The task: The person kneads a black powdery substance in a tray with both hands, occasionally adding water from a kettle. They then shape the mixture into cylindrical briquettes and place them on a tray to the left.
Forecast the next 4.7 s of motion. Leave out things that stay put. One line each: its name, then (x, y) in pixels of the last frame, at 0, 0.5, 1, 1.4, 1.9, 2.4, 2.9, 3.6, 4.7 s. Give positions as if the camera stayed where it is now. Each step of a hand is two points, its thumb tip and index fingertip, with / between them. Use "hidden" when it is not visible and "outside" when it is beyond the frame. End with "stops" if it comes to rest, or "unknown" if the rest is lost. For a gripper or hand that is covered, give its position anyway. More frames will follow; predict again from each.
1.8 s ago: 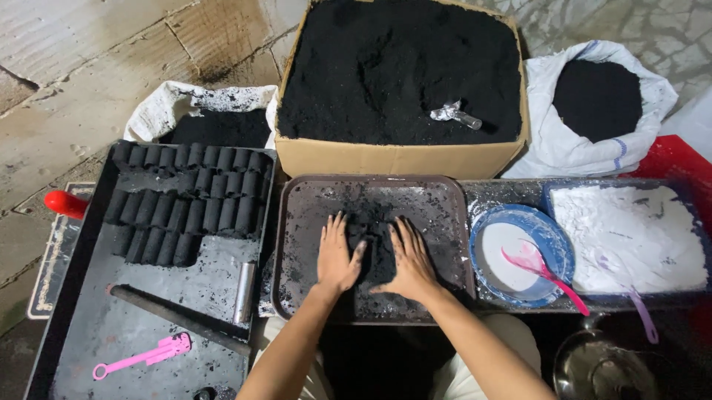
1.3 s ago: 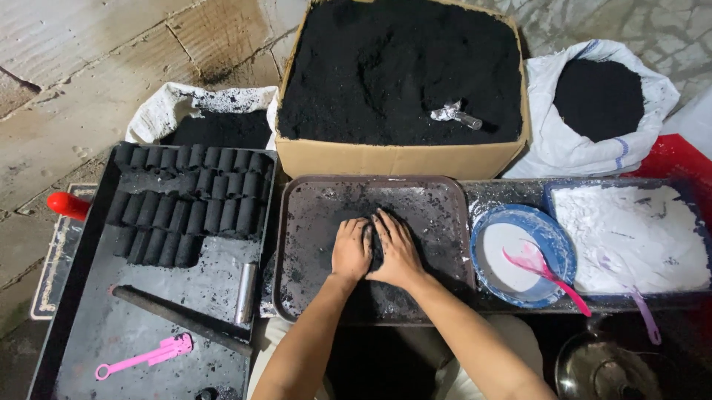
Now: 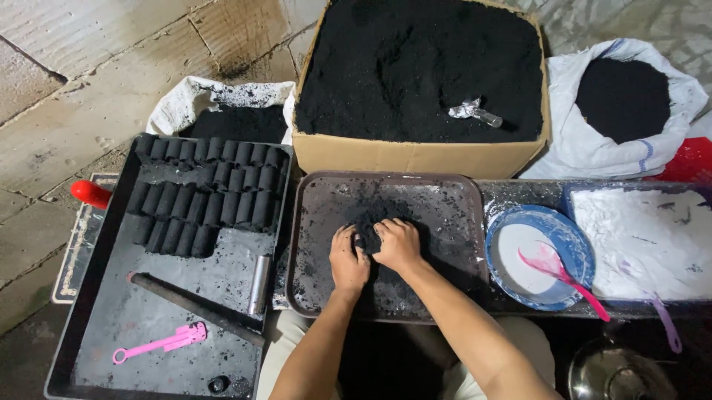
black charcoal mixture: (370, 237) (378, 238) (382, 242) (385, 241) (392, 245) (390, 240) (393, 241) (387, 241) (382, 238)
left hand: (354, 241)/(356, 229) (362, 238)/(361, 226) (379, 245)/(378, 223) (390, 255)/(382, 228) (381, 247)/(383, 228) (385, 252)/(382, 228) (382, 247)/(379, 229) (377, 256)/(378, 226) (379, 257)/(379, 230)
right hand: (380, 244)/(376, 234) (383, 261)/(381, 235) (384, 267)/(388, 226) (390, 260)/(388, 224) (396, 261)/(394, 227) (397, 255)/(394, 230) (398, 267)/(395, 223) (402, 247)/(400, 235) (378, 231)/(382, 213)

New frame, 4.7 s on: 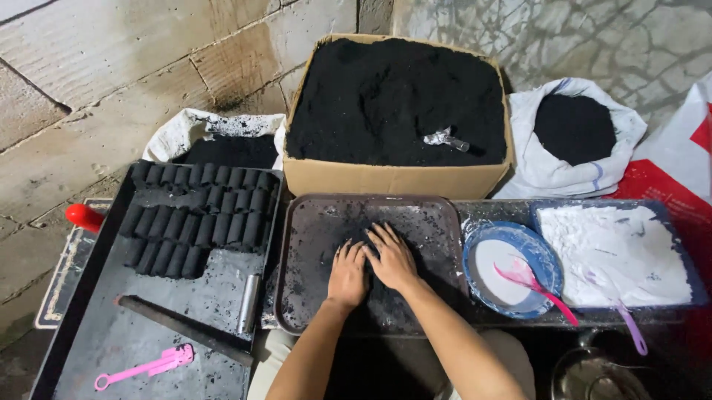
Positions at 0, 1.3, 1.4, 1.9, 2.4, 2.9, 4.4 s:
black charcoal mixture: (368, 256) (383, 259) (384, 258) (378, 260) (375, 258) (381, 260) (369, 260)
left hand: (365, 275)/(365, 249) (369, 233)/(358, 220) (380, 233)/(365, 223) (351, 253)/(337, 242) (366, 263)/(347, 244) (371, 241)/(364, 232) (360, 260)/(351, 246)
right hand: (364, 248)/(367, 232) (394, 247)/(412, 237) (390, 248)/(407, 234) (398, 258)/(427, 246) (378, 273)/(404, 250) (373, 299)/(394, 239) (386, 263)/(380, 253)

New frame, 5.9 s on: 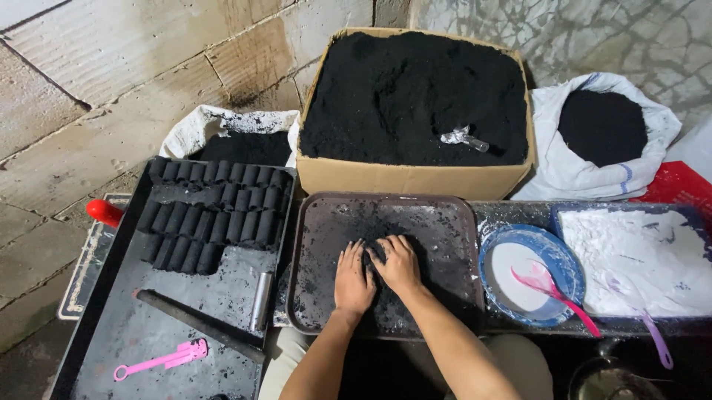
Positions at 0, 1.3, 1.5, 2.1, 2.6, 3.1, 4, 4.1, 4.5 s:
right hand: (368, 253)/(378, 243) (380, 249)/(381, 239) (395, 250)/(393, 239) (381, 266)/(376, 246) (389, 253)/(383, 245) (394, 324)/(416, 255) (378, 252)/(373, 239) (377, 268)/(371, 240) (373, 293)/(362, 244)

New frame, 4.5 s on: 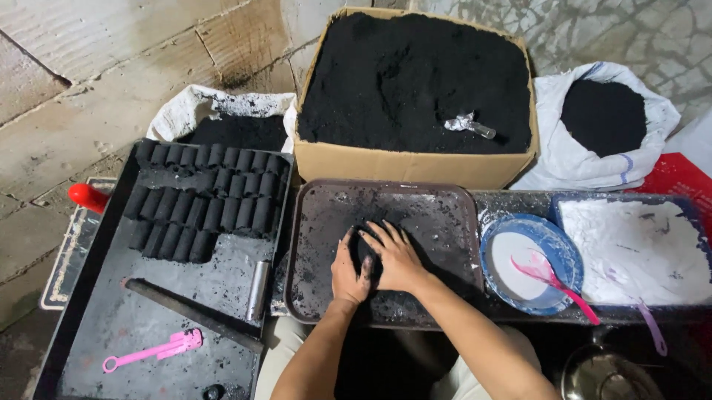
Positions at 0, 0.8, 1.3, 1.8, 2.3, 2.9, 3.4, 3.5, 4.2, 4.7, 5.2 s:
black charcoal mixture: (367, 249) (369, 248) (375, 247) (373, 251) (376, 252) (387, 256) (381, 250) (382, 252) (386, 251) (389, 253) (383, 248)
left hand: (368, 260)/(352, 229) (358, 250)/(357, 238) (362, 246)/(361, 235) (362, 248)/(361, 235) (369, 250)/(366, 233) (370, 250)/(367, 234) (380, 259)/(367, 237) (376, 260)/(366, 237) (371, 261)/(364, 239) (375, 249)/(351, 228) (374, 250)/(363, 234)
right hand: (372, 284)/(361, 233) (376, 245)/(367, 242) (377, 260)/(377, 235) (379, 244)/(374, 222) (379, 290)/(381, 246) (412, 297)/(391, 233) (395, 265)/(384, 235) (397, 262)/(384, 234) (397, 248)/(396, 233) (406, 248)/(419, 229) (392, 235)/(409, 220)

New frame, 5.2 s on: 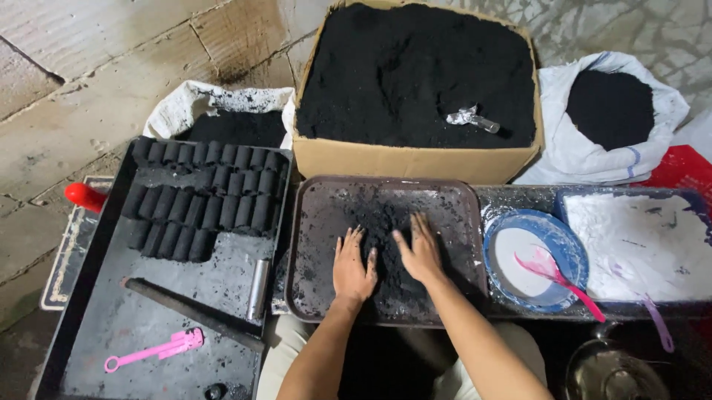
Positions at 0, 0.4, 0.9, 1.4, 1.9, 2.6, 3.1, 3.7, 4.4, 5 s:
left hand: (375, 249)/(365, 232) (371, 249)/(361, 229) (375, 255)/(362, 228) (373, 251)/(372, 235) (378, 253)/(375, 237) (373, 237)/(367, 236) (369, 242)/(369, 229) (385, 276)/(384, 237) (382, 257)/(378, 236) (376, 259)/(368, 229)
right hand: (393, 233)/(411, 218) (368, 212)/(375, 195) (375, 243)/(371, 239) (377, 299)/(386, 230) (386, 269)/(382, 240) (391, 253)/(391, 236) (387, 257)/(387, 227) (388, 278)/(391, 241) (395, 254)/(389, 233) (405, 253)/(400, 230)

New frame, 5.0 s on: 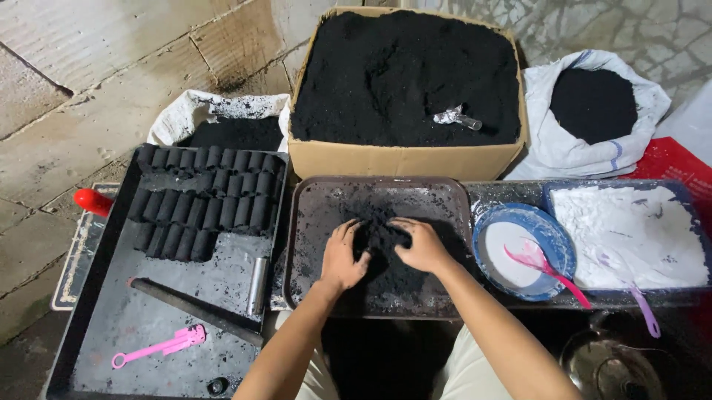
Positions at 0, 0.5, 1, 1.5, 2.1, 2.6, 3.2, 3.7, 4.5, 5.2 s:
left hand: (369, 252)/(361, 224) (375, 250)/(368, 222) (371, 254)/(366, 230) (371, 266)/(360, 222) (369, 239)/(366, 221) (347, 243)/(357, 235) (366, 237)/(363, 234) (376, 276)/(370, 230) (365, 259)/(361, 232) (369, 257)/(365, 226)
right hand: (396, 245)/(391, 223) (381, 255)/(378, 221) (391, 248)/(383, 225) (400, 242)/(397, 229) (369, 275)/(391, 220) (362, 244)/(366, 216) (379, 244)/(382, 232) (376, 283)/(377, 233) (388, 241)/(381, 234) (393, 246)/(387, 222)

